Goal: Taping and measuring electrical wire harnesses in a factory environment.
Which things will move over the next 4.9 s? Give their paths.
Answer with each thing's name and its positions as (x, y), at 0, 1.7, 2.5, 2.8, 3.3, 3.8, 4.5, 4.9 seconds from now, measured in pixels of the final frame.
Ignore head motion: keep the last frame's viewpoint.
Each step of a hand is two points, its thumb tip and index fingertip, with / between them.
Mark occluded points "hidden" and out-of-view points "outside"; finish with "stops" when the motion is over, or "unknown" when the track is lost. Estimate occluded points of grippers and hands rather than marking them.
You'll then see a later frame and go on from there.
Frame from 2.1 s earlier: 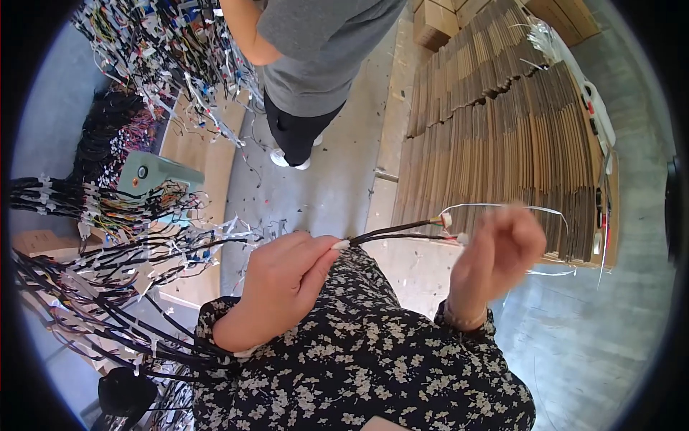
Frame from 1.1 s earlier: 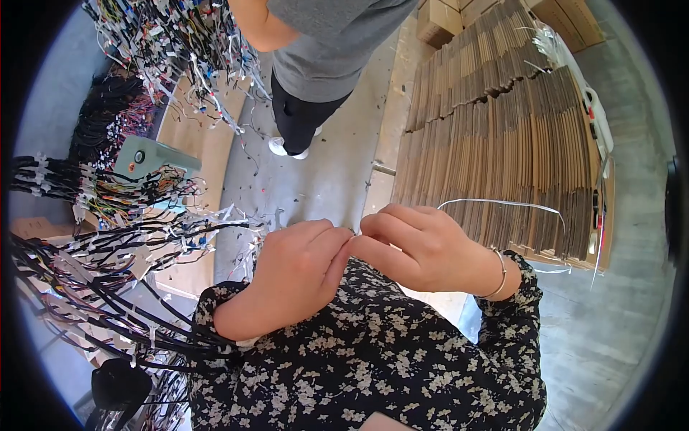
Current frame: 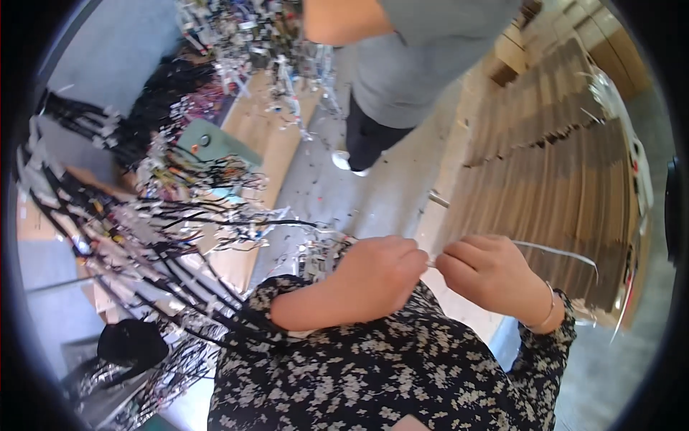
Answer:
black wire harness with white connectors: (431, 261) (423, 277) (428, 289) (433, 294) (429, 275) (412, 267) (405, 249) (412, 248)
bundle of black harnesses with white tape: (124, 253) (109, 217) (101, 220) (101, 224) (100, 220) (102, 216) (122, 204) (110, 208)
left hand: (419, 270)/(420, 262) (415, 277)/(411, 274) (420, 290)/(416, 283) (424, 296)/(423, 290) (418, 276)/(421, 265) (403, 271)/(402, 263) (397, 250)/(390, 240) (404, 250)/(399, 244)
right hand: (452, 276)/(451, 266) (431, 283)/(426, 268) (434, 288)/(433, 282) (436, 296)/(437, 289) (432, 290)/(426, 300) (408, 275)/(408, 275) (403, 246)/(398, 257) (416, 238)/(428, 260)

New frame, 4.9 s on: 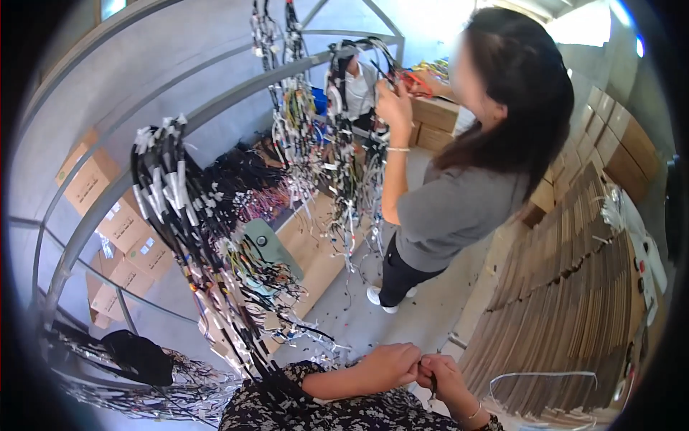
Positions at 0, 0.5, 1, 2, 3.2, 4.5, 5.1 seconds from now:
black wire harness with white connectors: (421, 364) (424, 356) (431, 352) (427, 383) (430, 352) hidden hidden
bundle of black harnesses with white tape: (199, 259) (192, 263) (198, 267) (193, 269) (253, 300) (227, 318) (207, 325)
left hand: (415, 365)/(412, 360) (415, 372)/(414, 365) (416, 367)/(420, 361) (422, 384)/(420, 382) (423, 355)/(427, 362) (398, 398)/(399, 406) (349, 420)/(337, 430)
right hand: (426, 357)/(431, 374) (430, 351)/(430, 368) (438, 350)/(435, 368) (433, 386)/(433, 394) (434, 356)/(435, 349) (442, 389)/(442, 396) (335, 347)/(335, 341)

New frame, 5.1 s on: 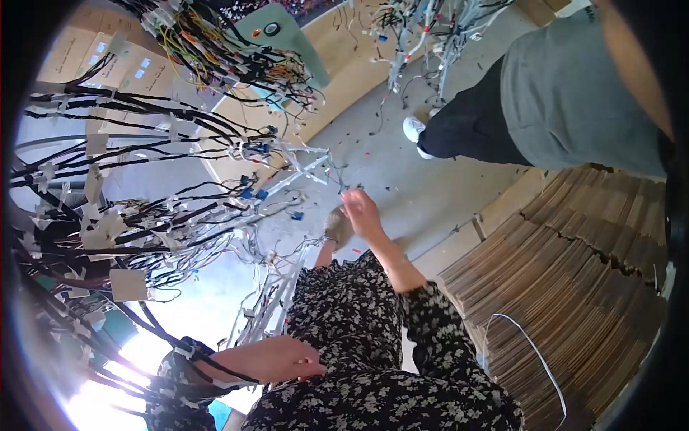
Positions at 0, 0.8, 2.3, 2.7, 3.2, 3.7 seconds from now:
bundle of black harnesses with white tape: (91, 210) (97, 209) (89, 140) (156, 73) (61, 101) hidden
left hand: (325, 370)/(306, 371) (300, 372)/(295, 367) (297, 230)/(304, 234) (269, 160)/(281, 154) (60, 209)/(57, 205) unknown
right hand: (341, 200)/(343, 190) (261, 250)/(253, 234) (333, 228)/(340, 215) (325, 215)/(327, 180) (414, 246)/(418, 239) (459, 207)/(453, 205)

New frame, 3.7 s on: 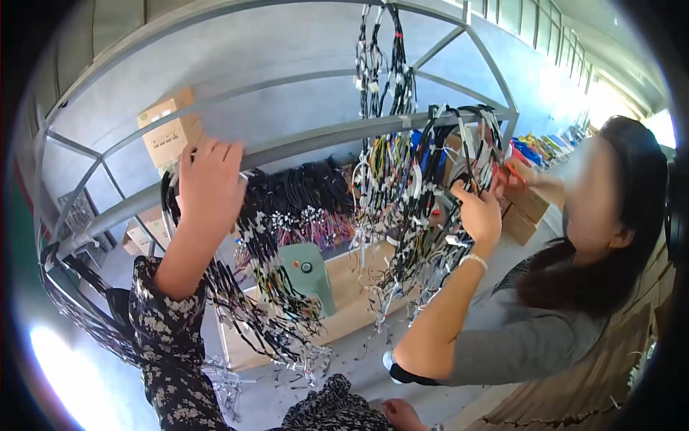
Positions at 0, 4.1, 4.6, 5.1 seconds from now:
bundle of black harnesses with white tape: (221, 275) (181, 258) stops
long black wire harness with white end: (425, 221) (393, 278) (391, 299) (375, 309)
metal ruler: hidden hidden outside (392, 374)
left hand: (236, 177)/(240, 145) (379, 311)/(379, 304) (374, 335)/(380, 331) (378, 360)/(376, 355)

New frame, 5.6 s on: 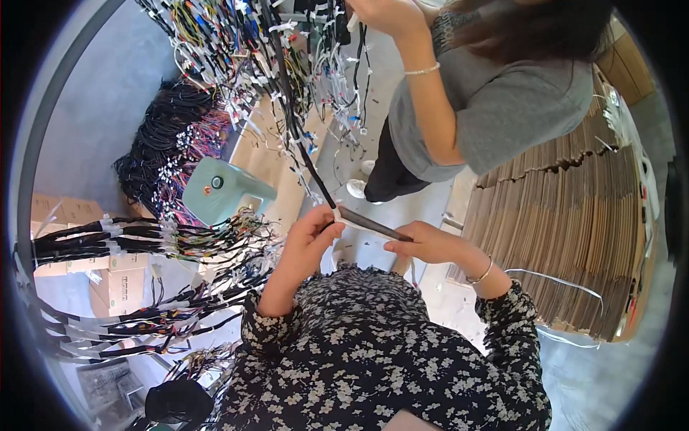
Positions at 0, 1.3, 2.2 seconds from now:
long black wire harness with white end: (314, 175) (351, 138) (337, 147)
metal ruler: (382, 230) (412, 267) (408, 268)
left hand: (340, 226)/(338, 213) (367, 233)/(366, 225) (375, 228)/(370, 239)
right hand: (387, 246)/(409, 257) (408, 268)/(428, 294) (401, 275)/(423, 295)

